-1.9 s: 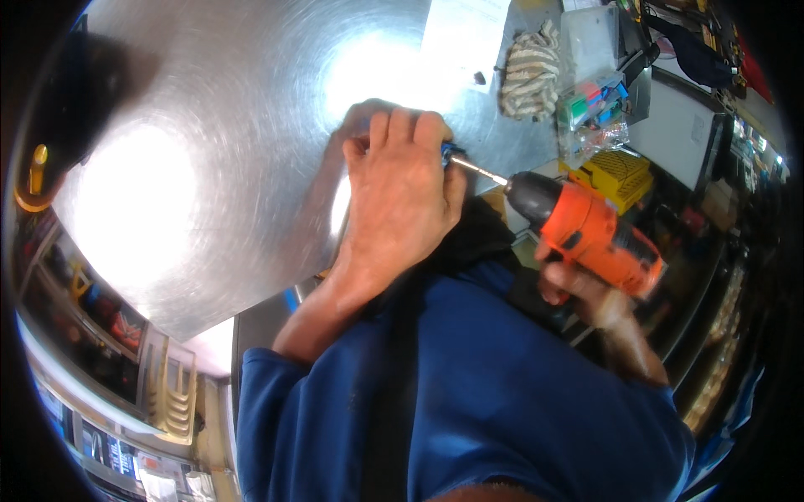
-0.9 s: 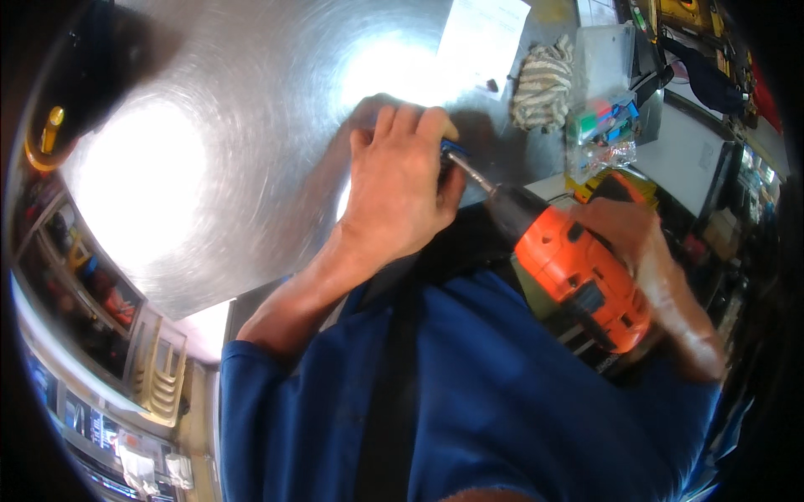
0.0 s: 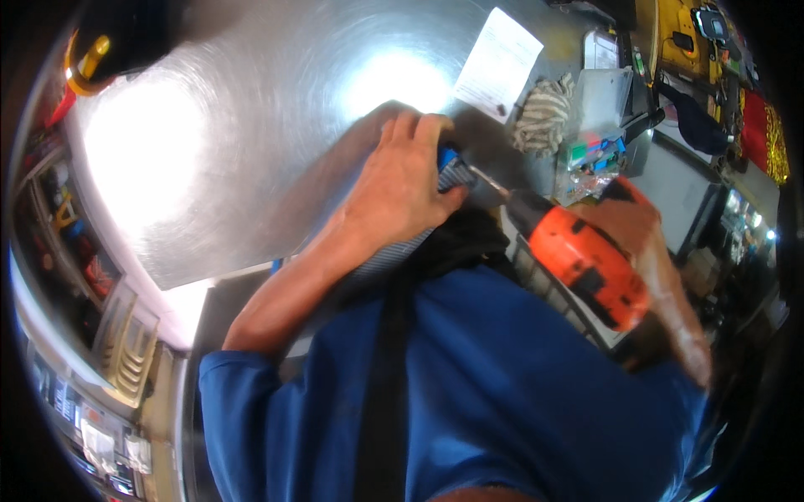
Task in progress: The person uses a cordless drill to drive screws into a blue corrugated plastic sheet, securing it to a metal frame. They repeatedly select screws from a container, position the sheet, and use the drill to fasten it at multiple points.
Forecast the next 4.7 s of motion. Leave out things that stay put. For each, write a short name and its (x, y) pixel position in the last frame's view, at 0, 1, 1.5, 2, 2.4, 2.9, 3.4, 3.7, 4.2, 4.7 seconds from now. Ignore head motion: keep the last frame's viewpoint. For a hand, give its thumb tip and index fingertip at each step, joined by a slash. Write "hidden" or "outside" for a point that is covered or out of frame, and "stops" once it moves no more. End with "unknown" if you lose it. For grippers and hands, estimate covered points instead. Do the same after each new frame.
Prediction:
orange cordless drill: (587, 256) (458, 34) stops
blue heat sealer with ribbed base: (396, 251) (354, 232) (325, 188) (357, 199) (386, 203) (337, 268) (316, 254) (313, 247) (313, 256) (325, 261)
cutting pliers with black and yellow handles: hidden hidden hidden hidden hidden hidden (522, 132) (486, 134) (482, 136) (488, 141)
left hand: (455, 185)/(442, 133) (436, 192)/(392, 100) (270, 267)/(220, 263) (375, 205)/(342, 160) (420, 206)/(370, 146) (403, 219)/(398, 164) (412, 210)/(398, 151) (420, 211)/(410, 157) (419, 217)/(413, 170) (417, 224)/(430, 180)
right hand: (583, 236)/(581, 196) (456, 200)/(421, 132) (405, 182)/(366, 94) (470, 174)/(472, 118) (629, 64)/(637, 62) (653, 60)/(652, 54) (528, 142)/(543, 137) (495, 156)/(510, 146) (485, 164)/(499, 147) (494, 167)/(505, 151)

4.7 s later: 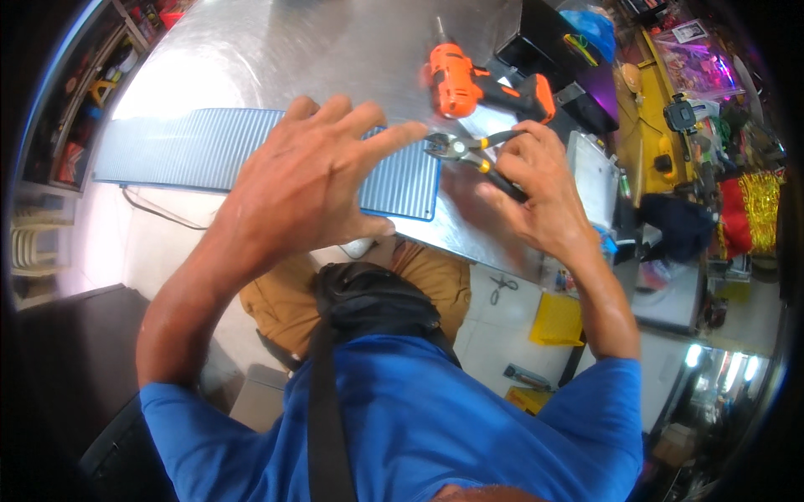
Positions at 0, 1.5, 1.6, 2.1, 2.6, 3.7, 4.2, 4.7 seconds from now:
blue heat sealer with ribbed base: (251, 157) (261, 161) (260, 160) (264, 163) (264, 169) (269, 166) (259, 180) (273, 207)
cutting pliers with black and yellow handles: (482, 154) (444, 149) (446, 151) (440, 155) (434, 162) (429, 163) (422, 173) (417, 171)
left hand: (368, 224)/(415, 126) (340, 218)/(339, 122) (340, 218)/(339, 122) (332, 220)/(336, 124) (330, 224)/(333, 130) (328, 226)/(331, 131) (328, 234)/(325, 141) (325, 255)/(318, 158)
right hand: (482, 196)/(498, 176) (459, 191)/(466, 170) (456, 190)/(465, 169) (453, 194)/(463, 173) (458, 206)/(467, 186) (460, 202)/(455, 141) (470, 180)/(424, 133) (441, 210)/(425, 139)

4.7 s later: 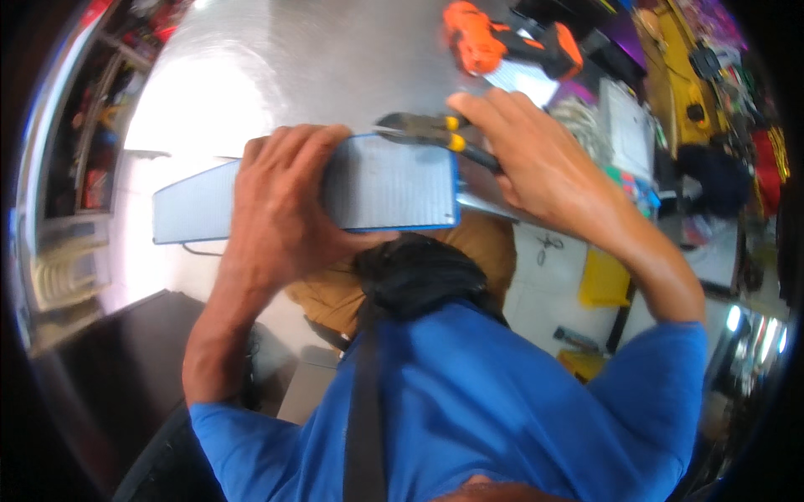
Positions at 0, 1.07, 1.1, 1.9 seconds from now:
blue heat sealer with ribbed base: (308, 191) (330, 251) (308, 244) (268, 227)
cutting pliers with black and yellow handles: (452, 134) (433, 78) stops
left hand: (368, 231)/(347, 135) (316, 284)/(252, 191) (287, 282)/(230, 189) (114, 230)/(151, 155)
right hand: (482, 172)/(455, 101) (452, 307)/(463, 263) (434, 314)/(444, 261) (434, 309)/(525, 199)

